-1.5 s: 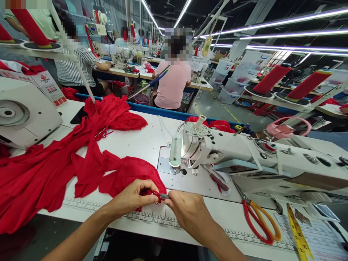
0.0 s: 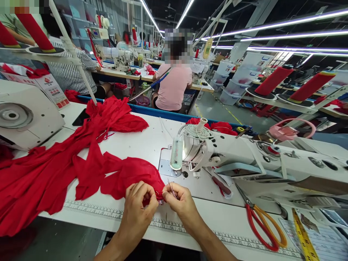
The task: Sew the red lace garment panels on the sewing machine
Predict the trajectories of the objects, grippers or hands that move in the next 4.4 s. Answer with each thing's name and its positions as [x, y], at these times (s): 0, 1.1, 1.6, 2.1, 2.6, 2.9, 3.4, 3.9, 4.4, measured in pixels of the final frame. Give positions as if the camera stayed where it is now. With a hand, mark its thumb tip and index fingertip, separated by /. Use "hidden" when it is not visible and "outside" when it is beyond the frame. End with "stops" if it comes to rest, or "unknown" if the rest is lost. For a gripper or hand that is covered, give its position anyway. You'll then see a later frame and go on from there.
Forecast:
red fabric garment panel: [134, 175] [135, 176] [133, 177] [133, 177] [133, 177] [135, 177] [133, 177] [134, 176] [120, 166]
small metal thread snips: [173, 191] [178, 195] [168, 195] [167, 196] [166, 198] [180, 201] [174, 199] [173, 197] [186, 197]
left hand: [152, 194]/[153, 202] [157, 190]/[159, 194] [159, 192]/[160, 197] [158, 194]/[159, 197] [158, 196]/[159, 200] [158, 195]/[159, 197] [158, 195]/[159, 196] [161, 198]/[159, 200] [124, 130]/[121, 137]
right hand: [162, 192]/[164, 199] [170, 193]/[170, 188] [168, 198]/[169, 200] [168, 199]/[171, 202] [167, 200]/[171, 205] [168, 198]/[171, 197] [162, 196]/[164, 202] [161, 195]/[165, 201] [177, 192]/[184, 202]

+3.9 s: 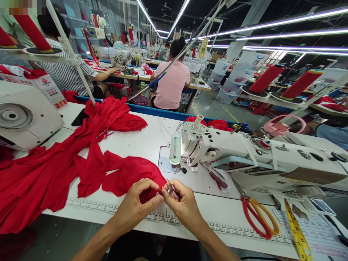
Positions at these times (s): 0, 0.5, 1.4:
red fabric garment panel: [135, 173] [121, 163] [148, 152]
small metal thread snips: [173, 191] [185, 191] hidden
left hand: [161, 192]/[160, 194] [125, 128]/[121, 135] [165, 176]/[166, 181]
right hand: [161, 189]/[165, 195] [176, 187]/[183, 196] [188, 180]/[181, 177]

